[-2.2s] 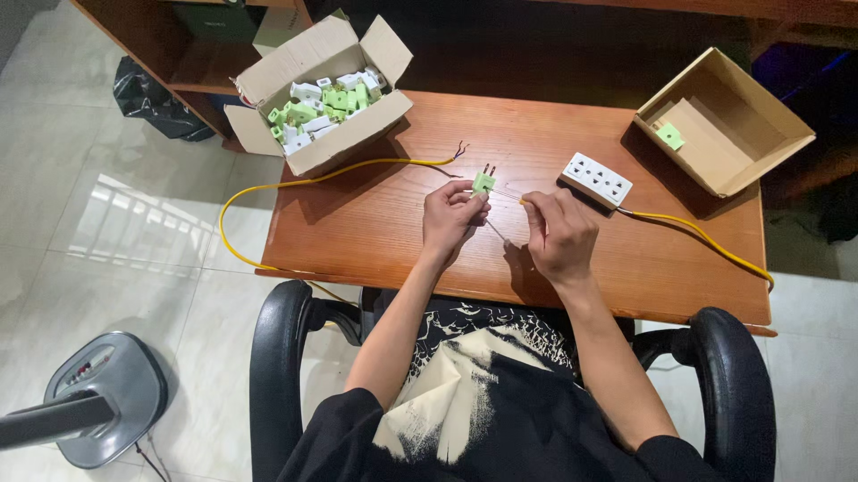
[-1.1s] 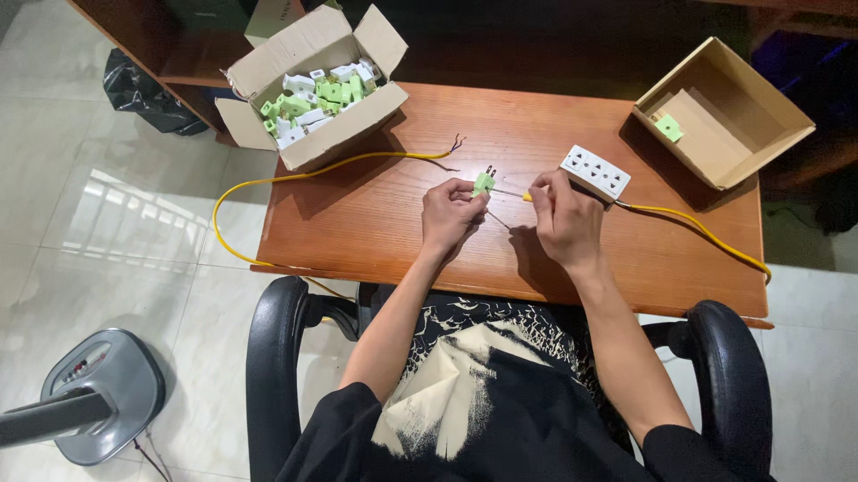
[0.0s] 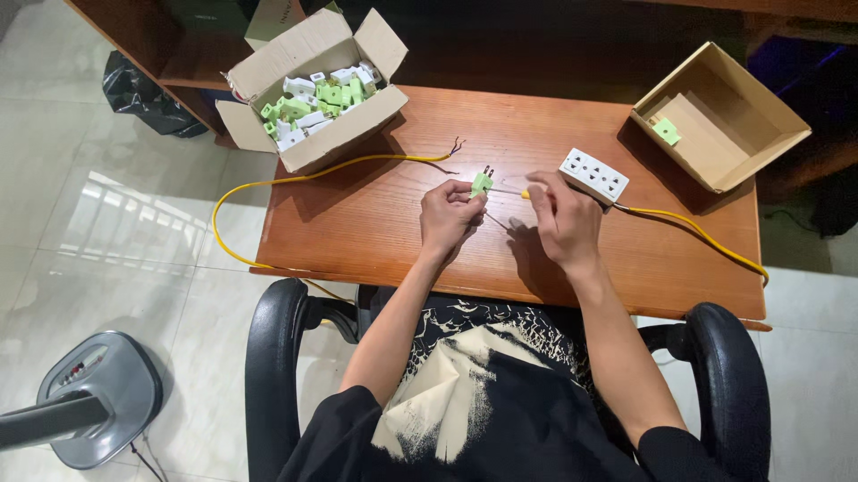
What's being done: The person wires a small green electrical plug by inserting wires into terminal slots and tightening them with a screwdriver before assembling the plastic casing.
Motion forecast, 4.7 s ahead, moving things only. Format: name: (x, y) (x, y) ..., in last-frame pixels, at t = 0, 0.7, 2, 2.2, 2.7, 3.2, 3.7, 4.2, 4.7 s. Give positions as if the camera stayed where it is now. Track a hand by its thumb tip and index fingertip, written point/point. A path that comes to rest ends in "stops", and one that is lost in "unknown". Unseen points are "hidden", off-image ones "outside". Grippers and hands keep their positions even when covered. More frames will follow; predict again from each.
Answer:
yellow and red screwdriver: (526, 194) (531, 195) (531, 195) (532, 195) (531, 196) (529, 185) (532, 182) (520, 161) (520, 161)
left hand: (487, 199)/(479, 189) (487, 198)/(479, 188) (486, 197)/(479, 188) (486, 196)/(479, 188) (487, 195)/(480, 186) (480, 180)/(481, 172) (484, 183)/(486, 172) (487, 191)/(481, 170) (484, 194)/(483, 174)
right hand: (532, 191)/(527, 181) (533, 212)/(532, 161) (524, 209)/(527, 166) (527, 204)/(529, 164) (525, 205)/(522, 181) (514, 209)/(514, 195) (510, 205)/(515, 190) (503, 196)/(506, 172) (489, 192)/(491, 173)

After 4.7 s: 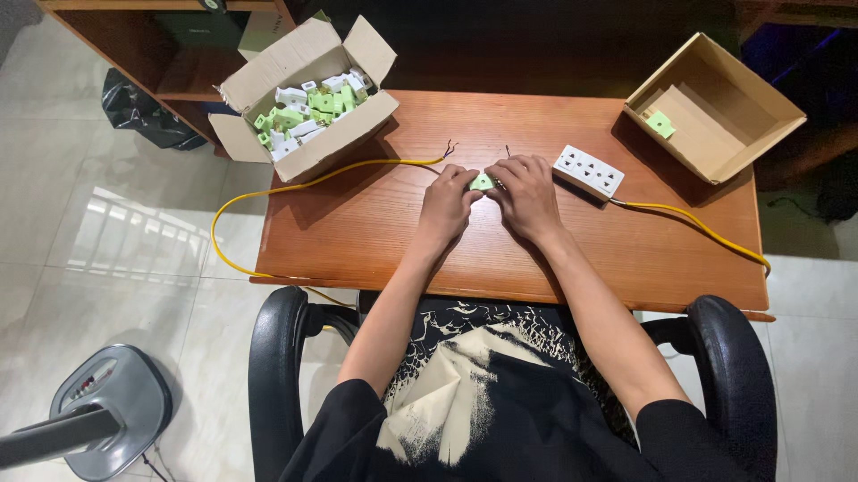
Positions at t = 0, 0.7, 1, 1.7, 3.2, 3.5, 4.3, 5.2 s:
green plug cover: (481, 181) (482, 156) (476, 154) stops
yellow and red screwdriver: (508, 151) (508, 151) (508, 151) (508, 151) (508, 151) (508, 151) (520, 189) (535, 203)
left hand: (480, 194)/(479, 173) (477, 197)/(469, 158) (476, 199)/(470, 160) (473, 199)/(468, 160) (485, 195)/(485, 184) (488, 195)/(487, 179) (481, 194)/(476, 180) (488, 200)/(482, 184)
right hand: (485, 192)/(486, 173) (488, 164)/(490, 145) (489, 161)/(487, 147) (501, 175)/(501, 175) (503, 191)/(506, 188) (497, 191)/(499, 189) (519, 206)/(533, 191) (554, 203)/(548, 198)

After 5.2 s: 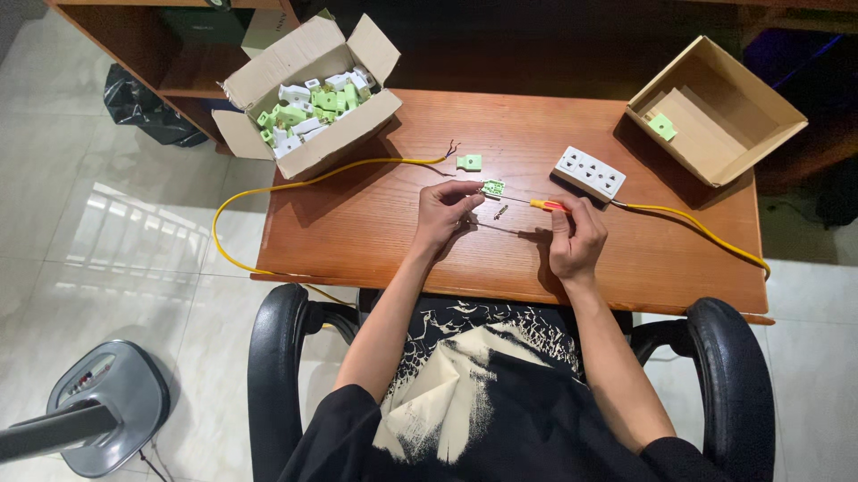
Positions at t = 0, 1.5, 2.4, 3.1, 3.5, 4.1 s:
right hand: (554, 204)/(549, 199) (547, 203)/(547, 176) (560, 183)/(547, 182) (555, 185)/(540, 187) (552, 189)/(539, 186) (548, 196)/(541, 186)

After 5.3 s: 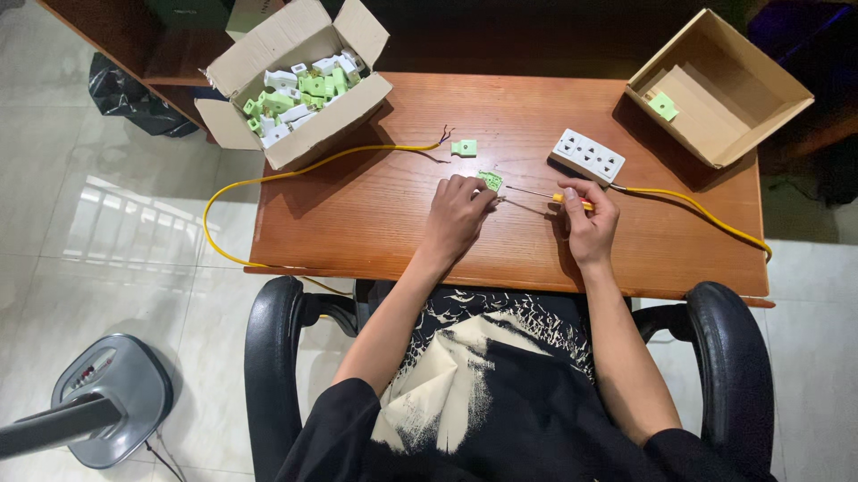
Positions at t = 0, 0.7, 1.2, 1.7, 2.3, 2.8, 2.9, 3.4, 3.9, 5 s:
yellow and red screwdriver: (556, 198) (537, 204) (533, 201) (533, 197) (534, 192) stops
metal plug pin: (497, 201) (486, 181) stops
left hand: (497, 202)/(494, 196) (483, 184)/(484, 176) (483, 186)/(483, 179) (481, 184)/(480, 179) (487, 185)/(483, 173) stops
right hand: (568, 189)/(561, 182) (553, 193)/(540, 190) (547, 191)/(536, 190) (536, 197)/(538, 181) (552, 175)/(537, 181) (553, 185)/(547, 162) (550, 198)/(551, 158) (549, 190)/(543, 167) (550, 180)/(550, 157) (552, 186)/(542, 167)

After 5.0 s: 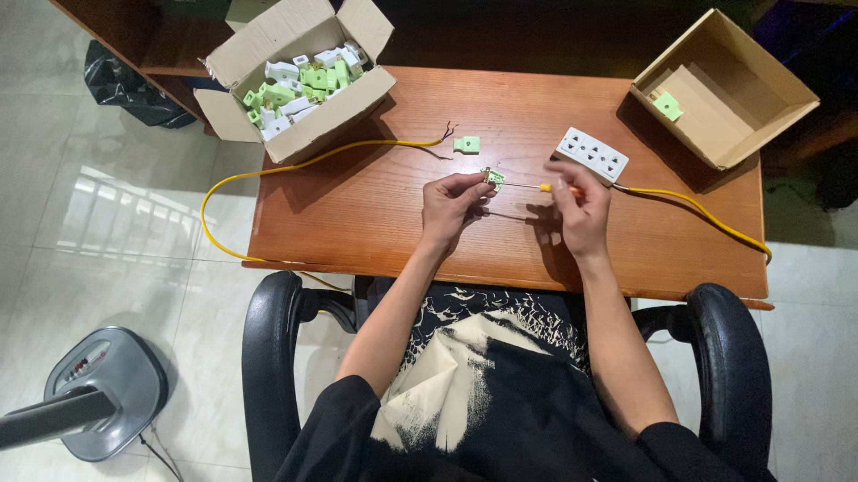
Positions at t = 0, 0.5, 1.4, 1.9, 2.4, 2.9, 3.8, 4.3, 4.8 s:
yellow and red screwdriver: (546, 187) (552, 183) (524, 174) stops
metal plug pin: (485, 173) (485, 169) (499, 182) (504, 186) (507, 187) (505, 189) (492, 199) stops
left hand: (492, 186)/(487, 173) (488, 179)/(484, 167) (496, 190)/(495, 178) (474, 178)/(470, 162) (459, 167)/(458, 152) (480, 205)/(485, 197) (482, 207)/(486, 193) (481, 209)/(485, 191) (484, 212)/(488, 200)
right hand: (555, 184)/(546, 165) (557, 181)/(550, 172) (500, 184)/(498, 184) (511, 189)/(508, 186) (510, 190)/(510, 186) (510, 189)/(507, 189) (503, 198)/(494, 201) (500, 201)/(491, 201) (494, 201)/(491, 199)

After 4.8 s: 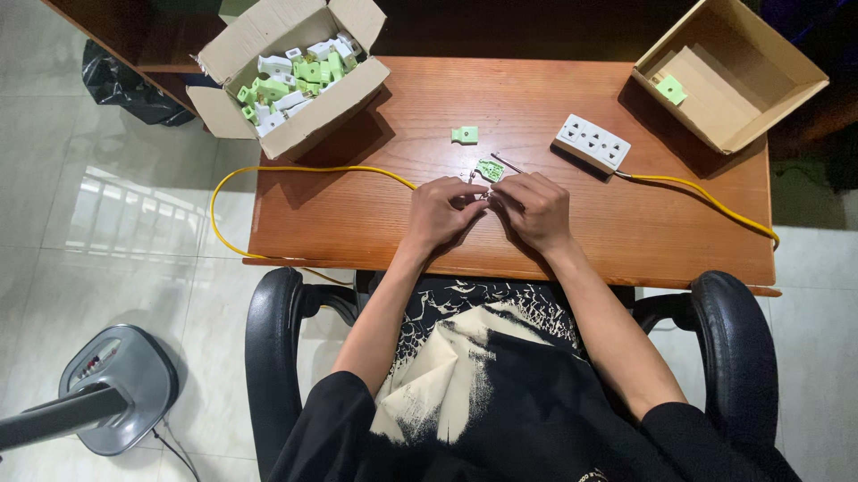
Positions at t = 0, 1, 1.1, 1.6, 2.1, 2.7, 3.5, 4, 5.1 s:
yellow and red screwdriver: (512, 167) (525, 165) (531, 168) (485, 183) (450, 198) (452, 188) (449, 188) (444, 180) (441, 186)
right hand: (493, 193)/(491, 190) (543, 169)/(539, 165) (537, 172)/(533, 176) (508, 176)/(509, 179) (501, 183)/(498, 187) (482, 179)/(498, 160) (485, 184)/(496, 166) (476, 178)/(487, 151) (483, 185)/(488, 167)

